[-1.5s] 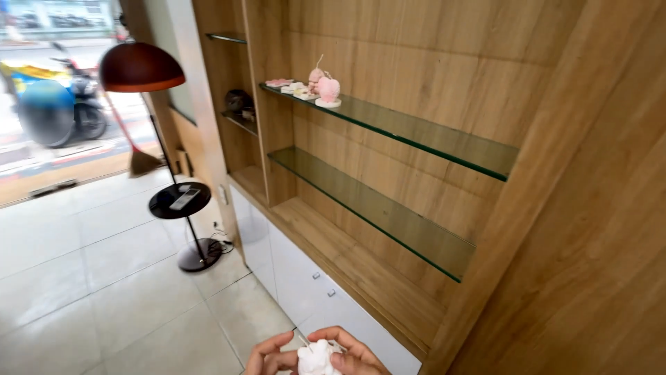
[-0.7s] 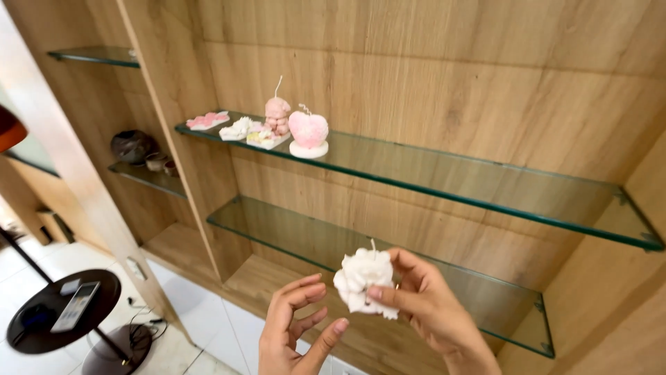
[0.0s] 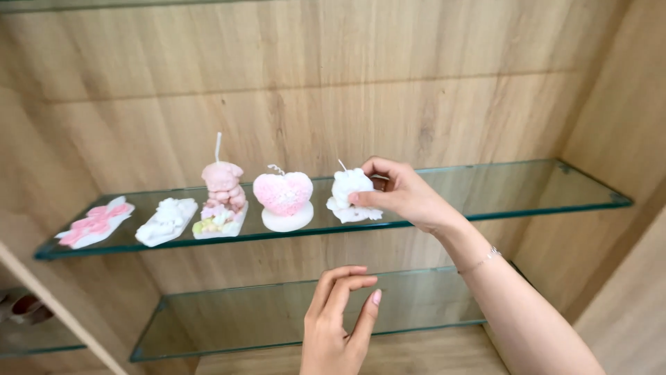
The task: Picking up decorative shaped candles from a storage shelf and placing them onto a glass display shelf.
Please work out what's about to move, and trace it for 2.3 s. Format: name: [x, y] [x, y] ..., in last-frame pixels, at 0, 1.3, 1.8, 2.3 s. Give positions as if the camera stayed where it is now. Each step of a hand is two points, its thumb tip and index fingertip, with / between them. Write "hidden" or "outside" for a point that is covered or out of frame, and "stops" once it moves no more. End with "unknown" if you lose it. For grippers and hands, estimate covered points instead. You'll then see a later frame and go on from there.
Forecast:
right hand: [354, 198]/[355, 186] [469, 228]/[489, 183] outside outside

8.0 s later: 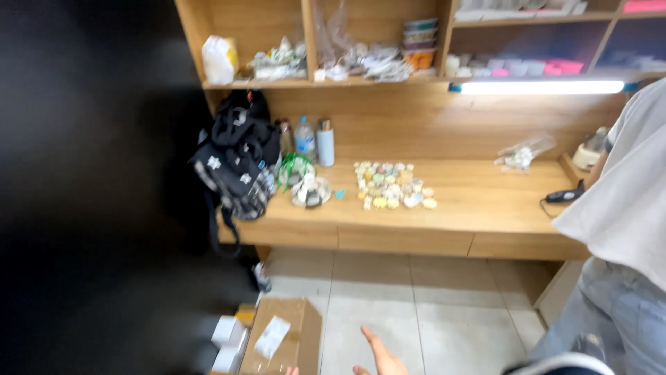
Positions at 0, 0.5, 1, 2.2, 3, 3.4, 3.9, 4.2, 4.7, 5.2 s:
white animal candle on a ring base: hidden hidden hidden outside outside outside [397, 66] [400, 102] [398, 112] [396, 121]
right hand: [361, 364]/[366, 329] [386, 285]/[388, 273] [384, 174]/[385, 162] outside outside outside [397, 35]/[394, 32] [395, 69]/[394, 71] [399, 75]/[396, 74] [397, 91]/[396, 89]

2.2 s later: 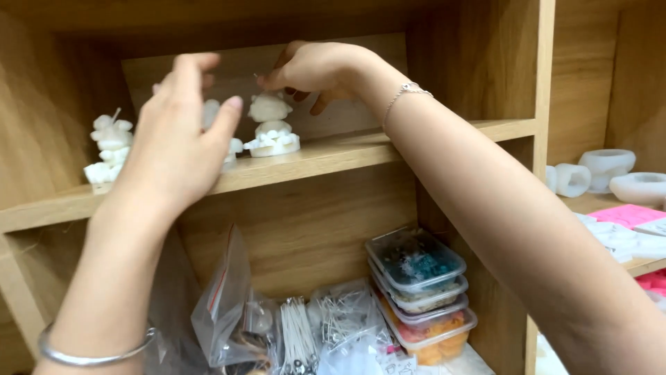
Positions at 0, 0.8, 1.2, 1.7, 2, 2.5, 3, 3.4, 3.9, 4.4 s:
white animal candle on a ring base: [272, 126] [284, 123] [318, 120] outside outside outside outside outside outside outside
left hand: [238, 100]/[214, 62] [198, 118]/[171, 82] [195, 346]/[247, 279] outside outside outside outside outside outside outside
right hand: [255, 82]/[276, 78] [271, 97]/[271, 102] [313, 75]/[319, 95] outside outside outside outside outside outside outside

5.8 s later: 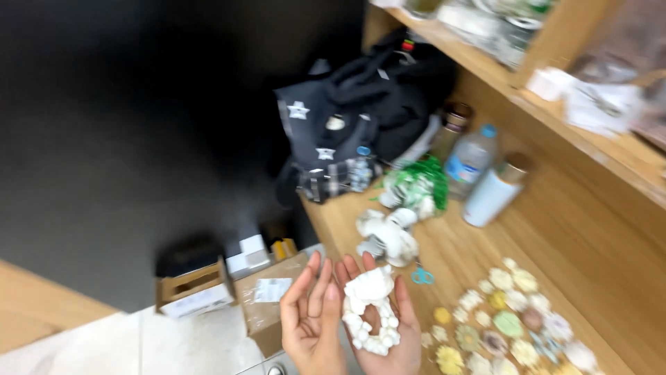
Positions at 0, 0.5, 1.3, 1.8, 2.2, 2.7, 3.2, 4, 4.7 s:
white animal candle on a ring base: [370, 306] [221, 336] outside hidden hidden hidden hidden hidden hidden
left hand: [330, 291]/[307, 269] outside/[144, 332] outside unknown
right hand: [399, 279]/[365, 253] [238, 288]/[196, 286] outside outside unknown

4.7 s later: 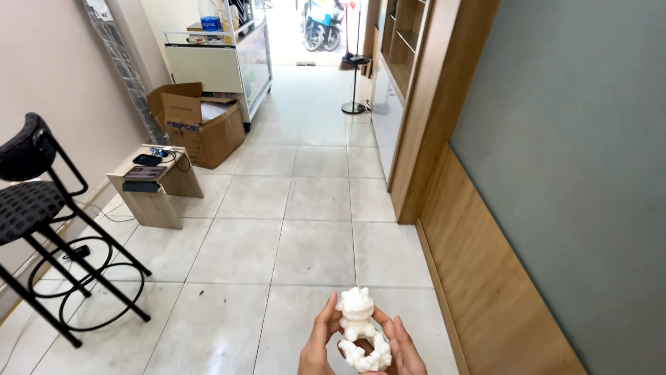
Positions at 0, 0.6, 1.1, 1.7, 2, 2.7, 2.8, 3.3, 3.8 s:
white animal candle on a ring base: [360, 329] [354, 204] [350, 148] [360, 94] [364, 86] [377, 48] [382, 42] outside outside
left hand: [376, 359]/[331, 293] [348, 199]/[340, 185] [339, 139]/[341, 137] [352, 94]/[354, 96] [356, 92]/[357, 90] [371, 50]/[375, 47] [376, 45]/[379, 39] [399, 26]/[402, 18] [412, 19]/[418, 10]
right hand: [402, 317]/[365, 305] [375, 202]/[359, 203] [366, 143]/[358, 147] [366, 83]/[362, 85] [366, 74]/[365, 77] [376, 44]/[380, 45] [382, 39]/[385, 40] outside outside

